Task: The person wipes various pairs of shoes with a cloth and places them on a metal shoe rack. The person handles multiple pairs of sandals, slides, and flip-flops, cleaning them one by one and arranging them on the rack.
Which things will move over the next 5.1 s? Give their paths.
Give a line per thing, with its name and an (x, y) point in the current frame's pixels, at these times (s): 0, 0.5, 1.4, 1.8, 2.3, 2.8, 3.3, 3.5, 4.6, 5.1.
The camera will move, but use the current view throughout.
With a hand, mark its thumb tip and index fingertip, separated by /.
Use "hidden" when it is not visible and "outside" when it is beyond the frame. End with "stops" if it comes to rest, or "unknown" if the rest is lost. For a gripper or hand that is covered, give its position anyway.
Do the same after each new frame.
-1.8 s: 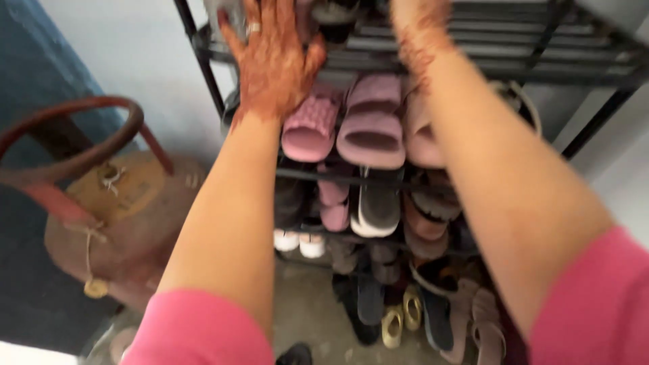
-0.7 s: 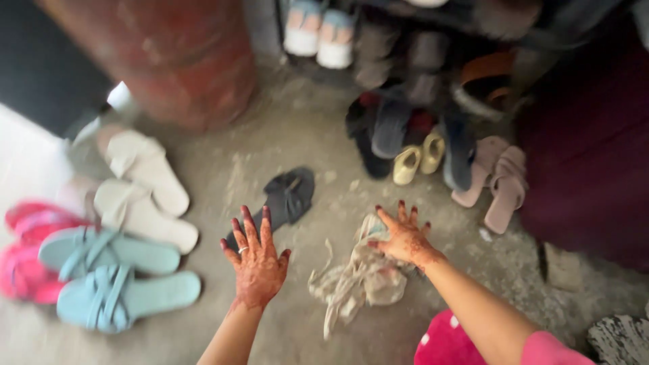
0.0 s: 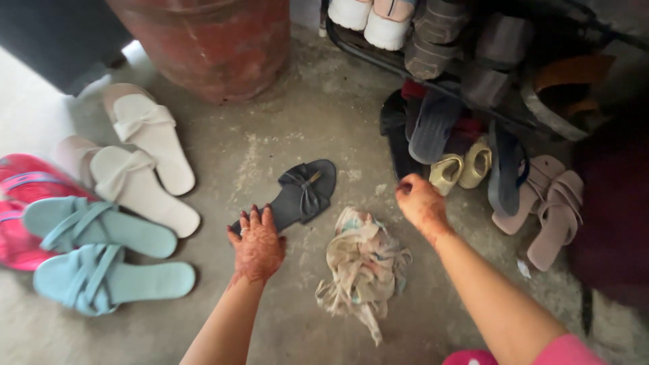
black bow sandal: (289, 200) (290, 213) (269, 216) (309, 222) (308, 226) (329, 86) outside hidden outside hidden
black bow sandal: (400, 137) (381, 139) (284, 256) (284, 256) (281, 249) outside hidden hidden hidden hidden
beige cleaning cloth: (363, 266) (363, 266) (358, 257) (390, 251) stops
left hand: (286, 241)/(265, 204) (294, 227)/(270, 196) (284, 245)/(241, 226) (312, 249)/(272, 227) (281, 229)/(278, 249) (276, 45)/(289, 92) unknown
right hand: (394, 193)/(402, 182) (375, 181)/(397, 166) (357, 276)/(356, 245) (324, 260)/(328, 243) (311, 249)/(307, 249) (355, 84)/(344, 80) unknown

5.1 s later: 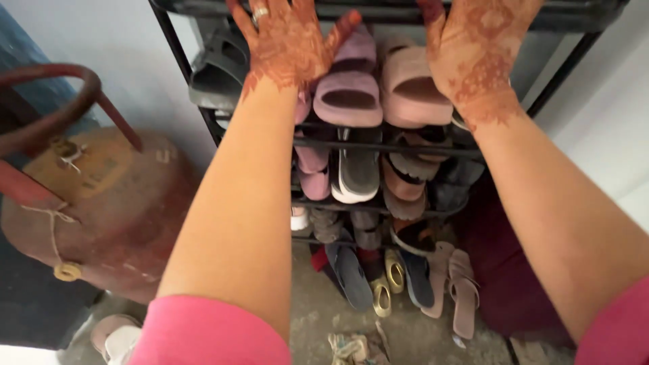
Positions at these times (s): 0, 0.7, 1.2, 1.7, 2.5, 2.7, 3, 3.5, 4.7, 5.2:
navy blue flip-flop: (350, 274) (350, 274) (350, 274) (347, 269) (289, 287) (274, 288) (245, 282) (237, 288) (222, 289) (222, 289)
navy blue flip-flop: (418, 278) (418, 278) (421, 271) (413, 280) (332, 295) (302, 279) (275, 262) (256, 276) stops
dark slide with red strap: (320, 262) (320, 262) (320, 262) (320, 262) (320, 262) (320, 262) (320, 262) (320, 262) outside outside
dark slide with red strap: (371, 262) (371, 262) (371, 262) (371, 262) (371, 262) (371, 262) (371, 262) (348, 264) (315, 357) outside
left hand: (354, 32)/outside (343, 250)/(312, 216) (345, 304)/(325, 293) (356, 303)/(350, 305) (294, 321)/(291, 319) (278, 321)/(274, 321) (249, 322)/(244, 318) (258, 322)/(236, 315) outside/(260, 362) outside

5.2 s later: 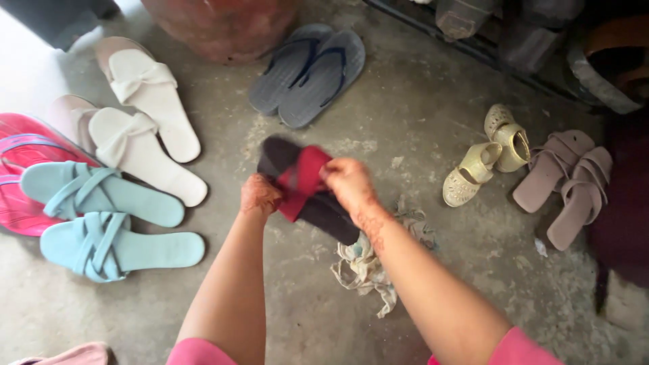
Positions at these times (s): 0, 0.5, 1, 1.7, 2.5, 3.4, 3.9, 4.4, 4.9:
beige cleaning cloth: (370, 264) (386, 233) (394, 257) (309, 118) (281, 236) (422, 273) stops
dark slide with red strap: (304, 206) (294, 203) (290, 220) (290, 220) (290, 220) (290, 220) (290, 220) (280, 212) outside
dark slide with red strap: (307, 182) (296, 190) (296, 190) (296, 190) (296, 190) (314, 171) (297, 191) (301, 195) outside
left hand: (280, 193)/(272, 187) (287, 166)/(284, 165) (257, 155)/(256, 169) (250, 156)/(247, 158) (249, 157)/(234, 161) (279, 158)/(270, 174) (260, 179)/(261, 161) (261, 168)/(248, 146) (288, 22)/(240, 12)
right hand: (322, 172)/(320, 168) (391, 217)/(378, 199) (388, 238)/(369, 231) (355, 112)/(346, 85) (298, 238)/(298, 230) (354, 200)/(363, 159) (330, 232)/(350, 196) (332, 243)/(354, 209) (400, 51)/(447, 24)

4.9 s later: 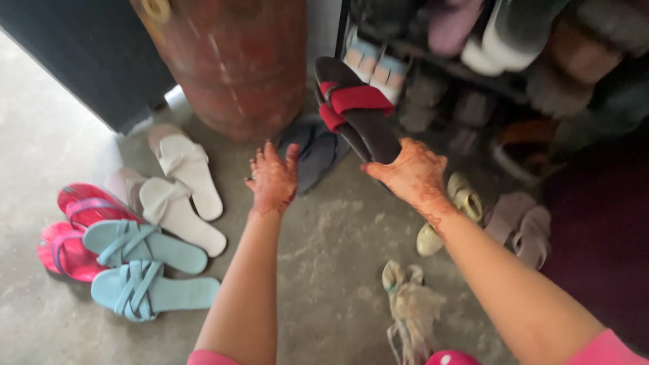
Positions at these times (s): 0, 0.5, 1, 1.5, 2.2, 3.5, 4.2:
dark slide with red strap: (348, 130) outside hidden hidden hidden hidden hidden
dark slide with red strap: (360, 112) outside hidden hidden hidden hidden hidden
left hand: (298, 150)/(267, 141) outside outside unknown
right hand: (365, 170)/(395, 151) outside unknown

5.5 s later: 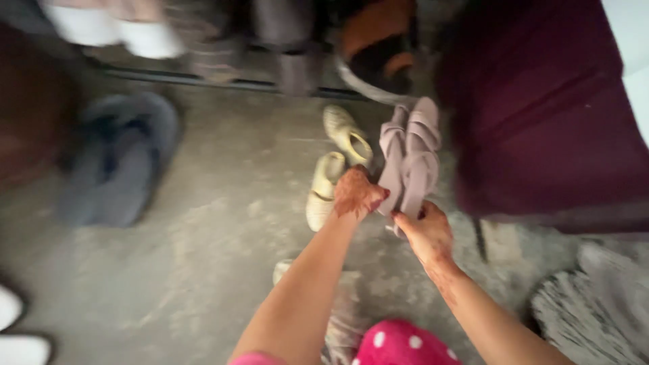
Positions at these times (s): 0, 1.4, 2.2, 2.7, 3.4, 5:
beige cleaning cloth: (343, 314) (203, 200) (147, 256) (154, 276) (199, 147) (104, 180)
dusty pink strappy sandal: (392, 160) outside stops
dusty pink strappy sandal: (419, 162) (217, 265) stops
left hand: (385, 197)/(370, 194) (135, 275)/(165, 282) (83, 288)/(139, 286) (80, 280)/(139, 277) (171, 295)/(174, 285) (118, 310)/(111, 286)
right hand: (395, 217)/(405, 210) (208, 239)/(216, 204) (197, 231)/(192, 199) (191, 239)/(183, 218) (238, 165)/(237, 132) (189, 168)/(191, 125)

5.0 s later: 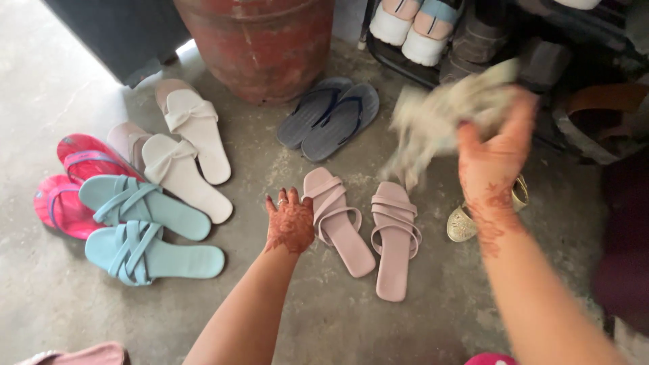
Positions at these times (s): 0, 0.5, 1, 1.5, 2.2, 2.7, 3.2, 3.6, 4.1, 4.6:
beige cleaning cloth: (446, 117) (315, 264) (348, 311) (362, 117) (282, 274) (282, 274) (282, 274) (282, 274) hidden hidden
dusty pink strappy sandal: (338, 221) (338, 221) (338, 221) (338, 221) (338, 221) (338, 221) (315, 211) outside hidden hidden
dusty pink strappy sandal: (394, 239) (394, 239) (394, 239) (394, 239) (383, 219) (324, 215) (334, 214) (443, 55) hidden hidden
left hand: (304, 218)/(303, 200) (295, 221)/(295, 204) (301, 250)/(308, 231) (288, 225)/(285, 215) (280, 262)/(279, 249) (260, 219)/(253, 209) (281, 220)/(281, 196) (323, 121)/(313, 85) outside unknown
right hand: (452, 141)/(480, 112) (336, 232)/(334, 216) (356, 298)/(343, 281) (328, 176)/(342, 147) (380, 245)/(417, 220) (332, 249)/(355, 212) (345, 261)/(365, 232) (440, 137)/(470, 114) unknown

